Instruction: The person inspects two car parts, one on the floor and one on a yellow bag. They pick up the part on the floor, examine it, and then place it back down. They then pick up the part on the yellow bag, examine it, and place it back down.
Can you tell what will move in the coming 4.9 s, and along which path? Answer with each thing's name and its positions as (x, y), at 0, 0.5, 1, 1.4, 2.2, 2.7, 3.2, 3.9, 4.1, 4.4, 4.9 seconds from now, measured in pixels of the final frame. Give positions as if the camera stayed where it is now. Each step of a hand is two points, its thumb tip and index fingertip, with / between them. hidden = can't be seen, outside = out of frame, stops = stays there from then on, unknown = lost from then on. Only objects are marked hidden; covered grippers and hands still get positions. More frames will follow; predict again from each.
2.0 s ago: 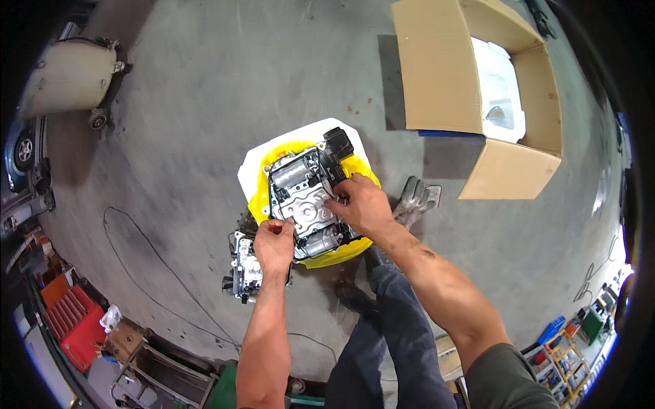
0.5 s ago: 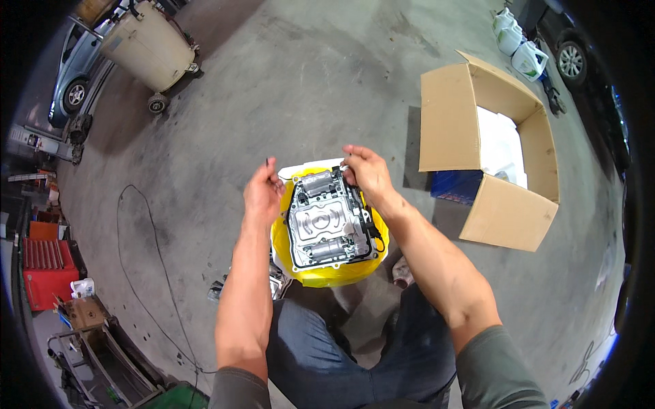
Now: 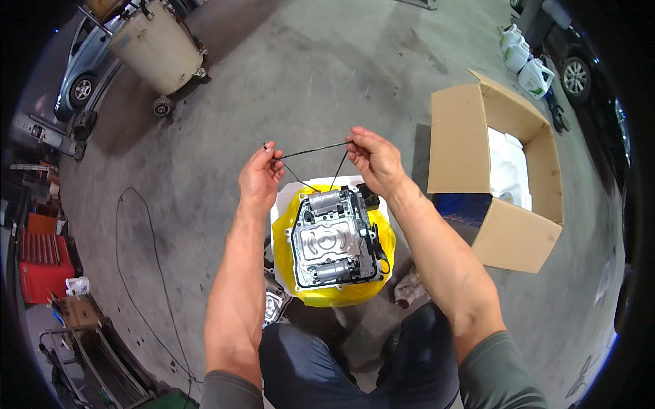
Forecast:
thin black rubber gasket: (315, 170) (333, 236) (328, 238) (326, 239) (325, 230) (325, 239) (329, 246) (326, 238) stops
left hand: (268, 150)/(274, 146) (305, 259)/(310, 258) (283, 252)/(278, 251) (314, 210)/(305, 214) (301, 212)/(301, 212) (289, 218)/(288, 212) (289, 239)/(286, 231) (291, 210)/(284, 201) (294, 224)/(283, 210) (297, 253)/(280, 235) (295, 262)/(282, 251)
right hand: (357, 134)/(353, 131) (378, 241)/(376, 235) (385, 235)/(383, 232) (337, 207)/(339, 209) (341, 193)/(346, 202) (364, 202)/(366, 197) (371, 236)/(374, 230) (362, 266)/(368, 266) (370, 279)/(374, 281) (373, 264)/(383, 277) (364, 269)/(367, 274)

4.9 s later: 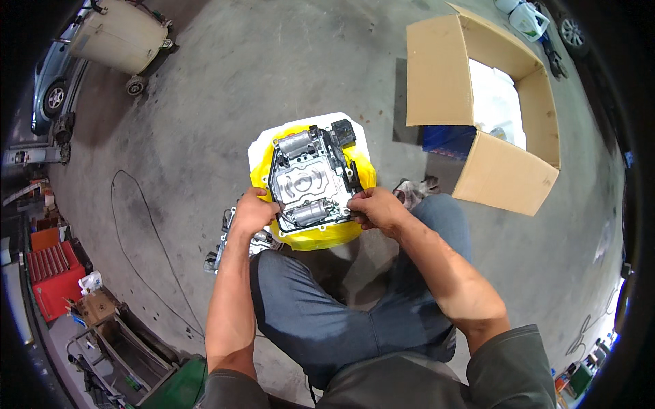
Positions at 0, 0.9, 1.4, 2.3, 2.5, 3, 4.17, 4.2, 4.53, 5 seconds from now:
left hand: (278, 207)/(265, 197) (276, 214)/(273, 211) (274, 209)/(272, 211) (271, 208)/(271, 211) (272, 207)/(272, 209) (277, 210)/(275, 210) (283, 229)/(274, 217) stops
right hand: (346, 208)/(350, 212) (351, 229)/(347, 220) (345, 229)/(345, 228) (319, 234)/(326, 242) (325, 227)/(329, 234) (328, 227)/(331, 235) (346, 214)/(350, 218) (349, 212)/(353, 216) (356, 210)/(362, 208) (351, 218)/(350, 212)

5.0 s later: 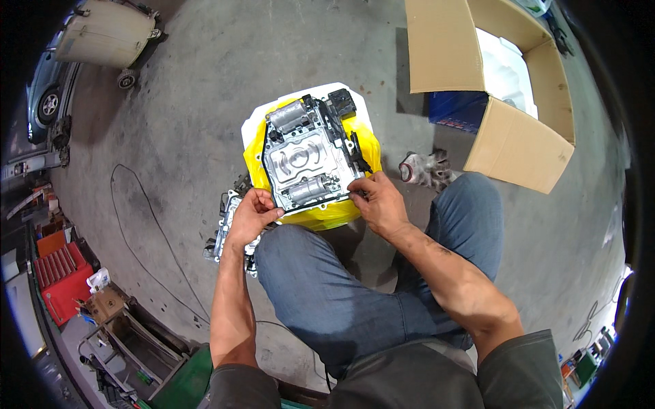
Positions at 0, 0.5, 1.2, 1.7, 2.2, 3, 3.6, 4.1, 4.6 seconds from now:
left hand: (281, 213)/(271, 198) (280, 213)/(271, 197) (274, 201)/(272, 198) (279, 204)/(275, 199) (282, 207)/(275, 198) (278, 212)/(273, 208) (281, 210)/(275, 211) (283, 213)/(276, 210) (293, 213)/(282, 208)
right hand: (353, 195)/(352, 188) (352, 192)/(353, 186) (317, 219)/(312, 211) (307, 221)/(296, 213) (306, 226)/(291, 215) (325, 226)/(303, 212) (317, 228)/(298, 214) (318, 229)/(297, 212) (350, 245)/(347, 232)

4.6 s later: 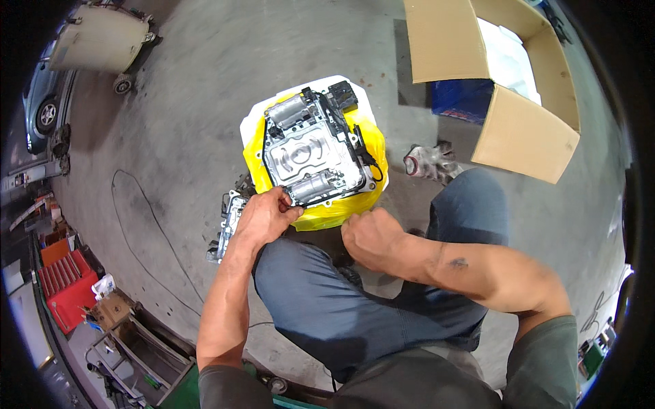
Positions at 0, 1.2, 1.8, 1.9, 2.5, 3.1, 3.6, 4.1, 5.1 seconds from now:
left hand: (296, 212)/(284, 207) (317, 206)/(277, 193) (351, 229)/(337, 196) (353, 231)/(338, 196) (353, 234)/(341, 194) (353, 235)/(348, 193) (356, 231)/(350, 191) (359, 234)/(350, 192) (362, 229)/(359, 187)
right hand: (357, 243)/(353, 230) (375, 179)/(374, 177) (361, 182)/(356, 184) (361, 182)/(358, 184) (363, 184)/(364, 184) (361, 183)/(363, 183) (373, 173)/(376, 172) (360, 184)/(366, 176) (350, 162)/(369, 150)

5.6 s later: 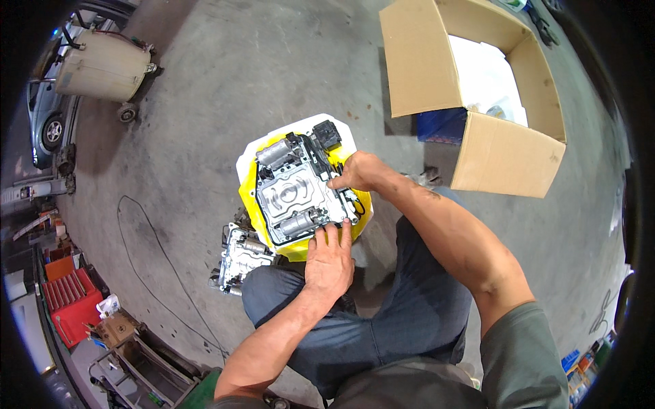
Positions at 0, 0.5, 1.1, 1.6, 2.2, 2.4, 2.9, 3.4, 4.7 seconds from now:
left hand: (348, 260)/(344, 221) (352, 260)/(346, 219) (353, 258)/(345, 220) (353, 259)/(341, 219) (311, 166)/(306, 163) (319, 165)/(314, 163) (317, 168)/(314, 162) (326, 182)/(316, 164) (343, 217)/(318, 163)
right hand: (331, 187)/(349, 176) (329, 166)/(334, 165) (328, 167)/(336, 165) (324, 168)/(339, 166) (325, 171)/(335, 172) (329, 169)/(337, 170) (324, 172)/(333, 172) (324, 171)/(335, 173) (348, 168)/(351, 169)

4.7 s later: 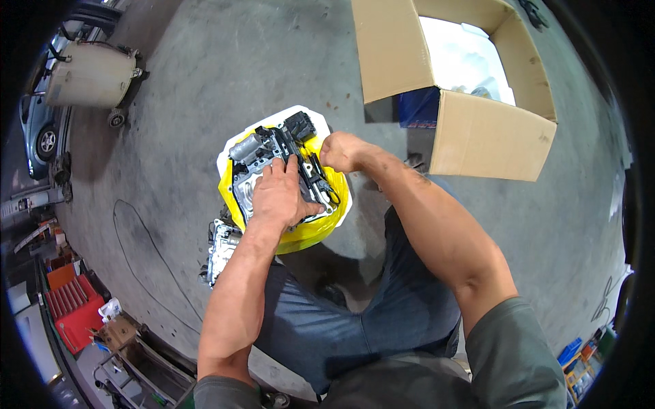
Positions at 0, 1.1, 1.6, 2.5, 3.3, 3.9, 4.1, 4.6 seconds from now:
left hand: (318, 209)/(290, 157) (312, 214)/(296, 166) (314, 213)/(298, 165) (315, 213)/(296, 163) (316, 212)/(299, 164) (319, 213)/(299, 168) (320, 211)/(300, 169) (273, 197)/(269, 185)
right hand: (323, 160)/(327, 161) (307, 189)/(330, 179) (301, 177)/(322, 180) (303, 158)/(320, 159) (298, 158)/(313, 155) (297, 150)/(306, 150) (299, 150)/(306, 150) (300, 152)/(315, 149)

